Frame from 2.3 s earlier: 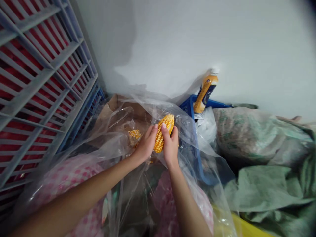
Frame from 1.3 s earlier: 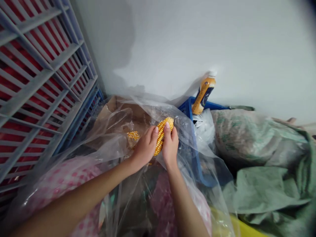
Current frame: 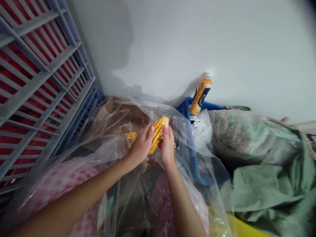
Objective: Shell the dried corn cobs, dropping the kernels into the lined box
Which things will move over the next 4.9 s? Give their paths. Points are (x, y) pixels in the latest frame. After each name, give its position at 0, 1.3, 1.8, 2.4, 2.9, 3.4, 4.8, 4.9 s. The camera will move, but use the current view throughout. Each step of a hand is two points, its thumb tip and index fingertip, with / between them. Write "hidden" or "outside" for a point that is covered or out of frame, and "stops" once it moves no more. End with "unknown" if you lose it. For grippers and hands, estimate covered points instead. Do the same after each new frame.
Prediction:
yellow dried corn cob: (157, 134) (156, 132) (154, 129) (152, 126) (151, 129) (153, 132) (144, 124) (144, 124)
small green-handled metal pick: hidden hidden hidden hidden hidden (165, 138) (161, 129) (161, 129)
left hand: (152, 127)/(157, 128) (152, 128)/(154, 124) (150, 128)/(152, 124) (145, 125)/(148, 123) (146, 128)/(149, 125) (149, 122)/(157, 125) (138, 111)/(147, 114) (137, 110)/(147, 114)

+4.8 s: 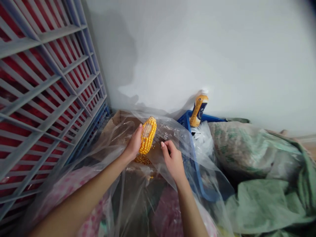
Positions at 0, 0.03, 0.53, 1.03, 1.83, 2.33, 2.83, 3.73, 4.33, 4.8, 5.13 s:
yellow dried corn cob: (148, 136) (148, 136) (153, 140) (154, 150) (152, 147) (151, 147) (151, 148) (150, 145) (153, 144) stops
small green-handled metal pick: (163, 140) (163, 141) (162, 148) (159, 148) (161, 150) (164, 147) (158, 151) (158, 151) (157, 149) (157, 146) (165, 147)
left hand: (143, 124)/(150, 126) (142, 124)/(150, 127) (149, 130)/(152, 133) (150, 134)/(160, 145) (151, 133)/(155, 145) (146, 131)/(157, 140) (151, 132)/(156, 143) (146, 130)/(158, 141) (152, 133)/(154, 138) (147, 134)/(156, 146) (148, 132)/(154, 145)
right hand: (163, 144)/(160, 147) (162, 144)/(160, 149) (162, 148)/(161, 156) (161, 150)/(160, 161) (162, 150)/(163, 162) (166, 149)/(167, 161) (159, 153)/(164, 165) (160, 153)/(164, 166) (158, 151)/(159, 163) (160, 151)/(159, 161) (167, 150)/(171, 163)

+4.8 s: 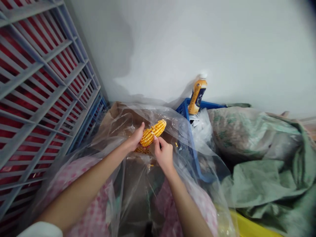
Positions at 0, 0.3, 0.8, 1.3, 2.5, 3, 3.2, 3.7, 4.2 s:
yellow dried corn cob: (153, 133) (151, 132) (153, 136) (152, 137) (153, 136) (153, 134) (159, 139) (156, 147) (152, 150)
small green-handled metal pick: (154, 134) (162, 135) (161, 138) (160, 140) (167, 135) (174, 128) (176, 134) (165, 128) (164, 128)
left hand: (144, 123)/(154, 134) (144, 121)/(152, 133) (149, 125)/(150, 137) (150, 127)/(149, 139) (149, 130)/(153, 141) (151, 123)/(157, 135) (156, 128)/(163, 140) (154, 132)/(157, 144) (152, 128)/(156, 143)
right hand: (156, 138)/(156, 148) (164, 137)/(168, 149) (163, 139)/(168, 150) (160, 140)/(163, 152) (168, 135)/(169, 147) (176, 129)/(170, 136) (179, 126)/(171, 132) (160, 129)/(162, 138) (162, 130)/(163, 139)

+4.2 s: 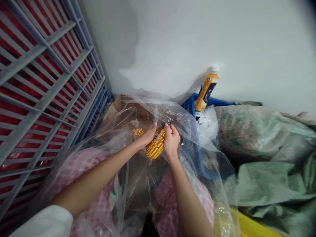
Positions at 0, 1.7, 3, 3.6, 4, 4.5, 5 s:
yellow dried corn cob: (157, 144) (160, 144) (164, 143) (164, 139) (164, 142) stops
small green-handled metal pick: (169, 123) hidden hidden hidden (177, 121) hidden hidden
left hand: (157, 122)/(160, 138) (165, 130)/(163, 141) (163, 130)/(166, 138) (169, 139)/(164, 141) (162, 133)/(163, 141) (166, 135)/(166, 142) (167, 133)/(166, 138)
right hand: (167, 125)/(168, 134) (171, 126)/(170, 134) (176, 125)/(176, 132) (174, 122)/(172, 130) (172, 124)/(173, 131) (170, 124)/(170, 133) (171, 122)/(169, 132)

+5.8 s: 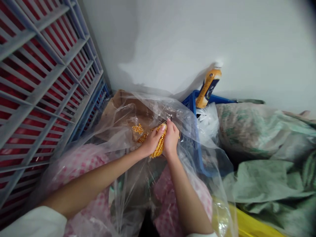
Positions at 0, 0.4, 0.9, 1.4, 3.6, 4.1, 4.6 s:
yellow dried corn cob: (159, 141) (161, 140) (155, 133) (153, 142) hidden hidden (132, 145)
small green-handled metal pick: hidden hidden (167, 125) (169, 136) hidden hidden hidden
left hand: (163, 127)/(167, 132) (165, 128)/(166, 131) (184, 131)/(180, 125) (171, 127)/(175, 140) unknown
right hand: (169, 121)/(167, 131) (171, 119)/(168, 127) (174, 118)/(165, 119) (170, 122)/(160, 127) unknown

